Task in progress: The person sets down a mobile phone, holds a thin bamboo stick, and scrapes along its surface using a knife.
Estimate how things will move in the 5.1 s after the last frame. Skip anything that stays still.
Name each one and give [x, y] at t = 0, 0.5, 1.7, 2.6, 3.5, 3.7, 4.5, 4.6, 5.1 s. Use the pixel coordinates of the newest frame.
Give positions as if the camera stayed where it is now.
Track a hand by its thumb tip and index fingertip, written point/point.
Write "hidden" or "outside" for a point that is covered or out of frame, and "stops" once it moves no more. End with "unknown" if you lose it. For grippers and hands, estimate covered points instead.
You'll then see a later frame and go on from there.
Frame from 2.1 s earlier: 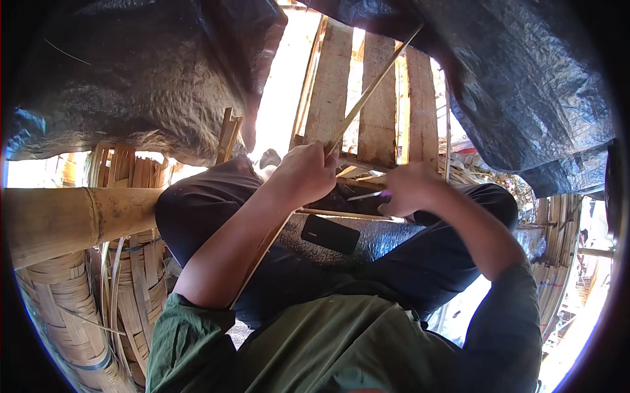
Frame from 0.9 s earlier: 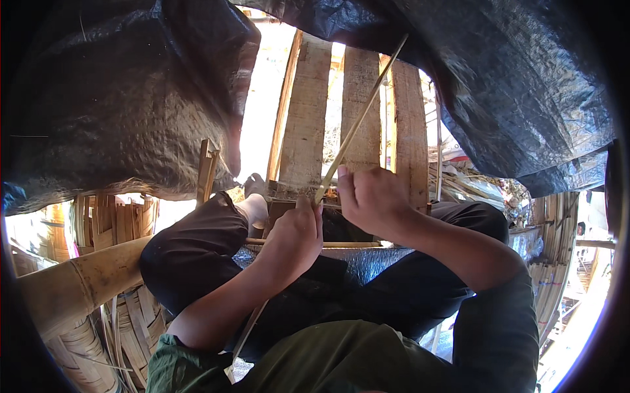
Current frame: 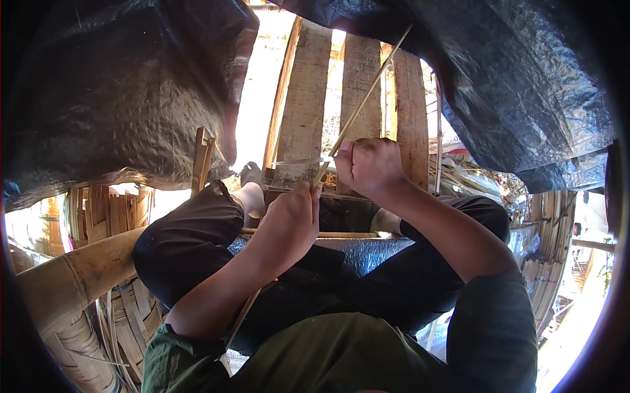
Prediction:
thin bamboo stick: [316, 183] [314, 186] [317, 193] stops
knife with pink handle: [325, 159] [328, 156] [326, 170] [322, 179] [343, 151] [350, 141] [365, 131] [337, 163] [371, 119]
left hand: [316, 194]/[305, 200] [312, 201]/[301, 206] [314, 206]/[304, 212] [316, 209]/[300, 215] [317, 212]/[301, 220] [315, 215]/[302, 218] [322, 210]/[314, 226] stops
right hand: [343, 144]/[359, 166] [345, 144]/[361, 166] [352, 139]/[364, 156] [348, 158]/[363, 179] [363, 138]/[375, 158] [372, 129]/[381, 149] [376, 135]/[383, 155] [362, 150]/[373, 168] [377, 119]/[386, 142]

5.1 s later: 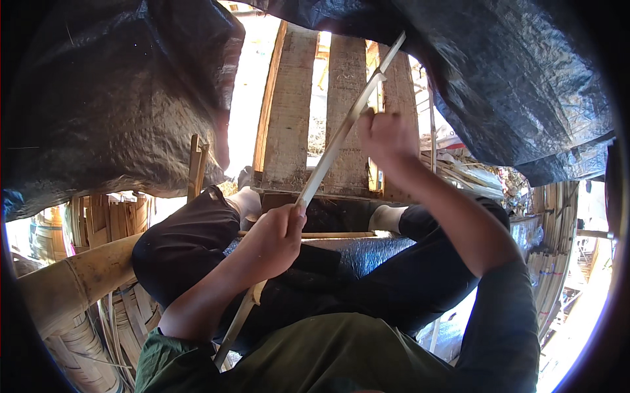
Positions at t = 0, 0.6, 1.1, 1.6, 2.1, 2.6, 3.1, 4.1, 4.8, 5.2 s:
thin bamboo stick: [304, 199] [301, 197] [300, 202] [301, 207] [307, 205] [309, 212] [312, 209] [310, 218] [311, 215] [307, 218]
knife with pink handle: [356, 118] [339, 130] [352, 112] [309, 189] [349, 122] [314, 193] [337, 162] [327, 178] [358, 125] [337, 155]
left hand: [306, 210]/[300, 228] [299, 208]/[293, 219] [299, 215]/[289, 225] [298, 220]/[289, 229] [308, 213]/[302, 240] [310, 215]/[302, 245] [311, 210]/[306, 243] [309, 217]/[305, 249] [311, 223]/[304, 254] [304, 228]/[296, 242]
right hand: [362, 117]/[373, 140] [350, 124]/[365, 145] [361, 124]/[375, 144] [329, 171]/[348, 188] [353, 133]/[367, 154] [333, 165]/[349, 178] [348, 150]/[362, 168] [348, 163]/[362, 175] [368, 131]/[382, 149] [359, 138]/[376, 154]

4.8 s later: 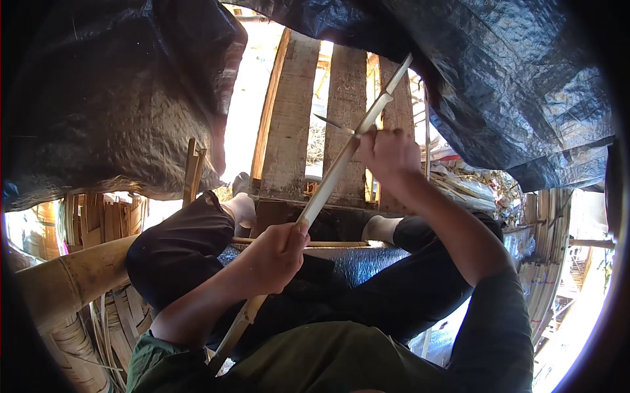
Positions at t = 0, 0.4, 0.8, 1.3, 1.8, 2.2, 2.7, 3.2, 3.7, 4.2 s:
thin bamboo stick: [307, 218] [303, 222] [299, 220] [304, 224] [309, 200] [300, 182] [298, 166] [294, 180] [298, 185] [299, 188]
knife with pink handle: [352, 133] [332, 161] [361, 130] [346, 140] [332, 150] [316, 135] [315, 146] [356, 148] [312, 162] [303, 178]
left hand: [307, 226]/[300, 256] [300, 230]/[292, 246] [297, 235]/[287, 242] [302, 240]/[289, 246] [311, 215]/[295, 213] [302, 202]/[296, 195] [295, 197]/[286, 171] [297, 194]/[288, 197] [299, 197]/[291, 202] [299, 205]/[289, 208]
right hand: [362, 138]/[375, 156] [353, 145]/[369, 161] [364, 133]/[376, 147] [355, 132]/[376, 158] [331, 155]/[350, 169] [312, 142]/[334, 154] [320, 154]/[337, 156] [369, 157]/[378, 157] [321, 152]/[340, 171] [316, 165]/[336, 183]

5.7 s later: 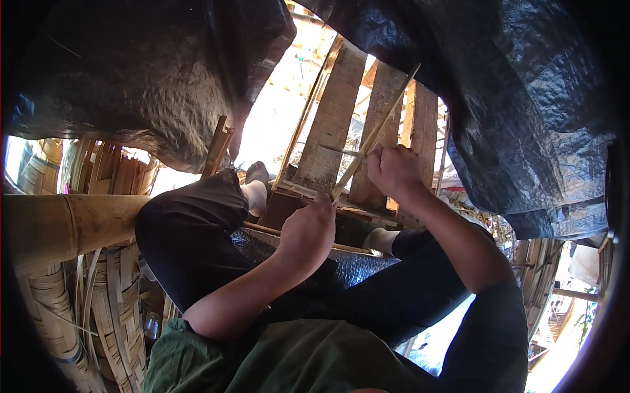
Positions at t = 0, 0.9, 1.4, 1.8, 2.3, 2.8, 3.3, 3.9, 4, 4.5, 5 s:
thin bamboo stick: [336, 193] [327, 199] [327, 205] [326, 205] [328, 207] [331, 209] [333, 211] stops
knife with pink handle: [357, 154] [343, 173] [337, 184] [336, 178] [348, 168] [394, 132] [388, 142] [416, 125] [408, 132] [352, 178] [358, 183]
left hand: [331, 210]/[321, 210] [323, 213]/[311, 218] [324, 218]/[312, 222] [322, 216]/[311, 220] [322, 221]/[312, 225] [327, 224]/[314, 228] stops
right hand: [373, 149]/[381, 167] [364, 161]/[372, 175] [359, 167]/[369, 182] [358, 166]/[367, 176] [368, 158]/[380, 171] [397, 138]/[404, 152] [393, 141]/[404, 157] [420, 138]/[424, 145] [421, 138]/[425, 147] [370, 171]/[381, 185] [369, 177]/[381, 192]

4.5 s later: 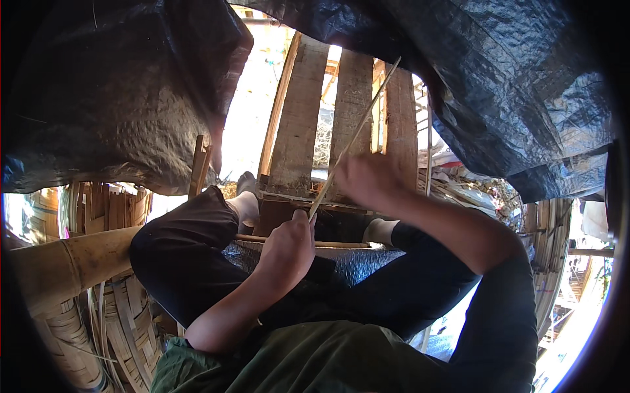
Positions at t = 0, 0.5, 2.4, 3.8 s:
knife with pink handle: [331, 168] [337, 172] [344, 159] [346, 144]
left hand: [312, 222]/[302, 229] [315, 221]/[304, 227] [313, 221]/[302, 228] [319, 216]/[309, 216]

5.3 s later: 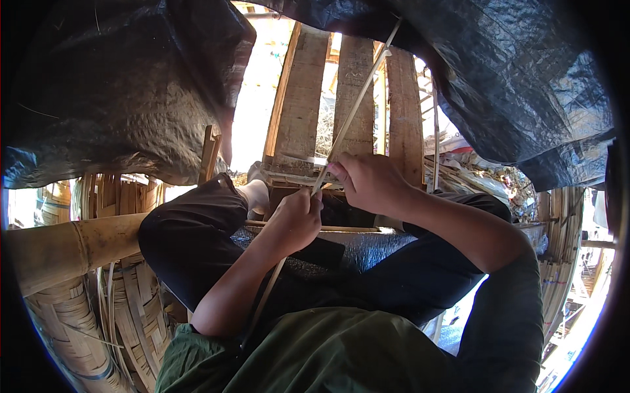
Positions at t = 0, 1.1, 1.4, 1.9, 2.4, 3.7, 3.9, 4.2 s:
knife with pink handle: [325, 178] [331, 162] [351, 131] [328, 168] [352, 118] [331, 143] [331, 150] [338, 129]
left hand: [319, 196]/[309, 204] [320, 202]/[312, 209] [319, 201]/[311, 208] [318, 201]/[310, 207] [325, 193]/[318, 216] [315, 194]/[310, 210] stops
right hand: [335, 168]/[346, 172] [339, 164]/[354, 166] [353, 144]/[364, 149] [345, 156]/[356, 163] [353, 129]/[365, 141] [338, 138]/[358, 153] [338, 141]/[359, 158] [343, 137]/[362, 149]

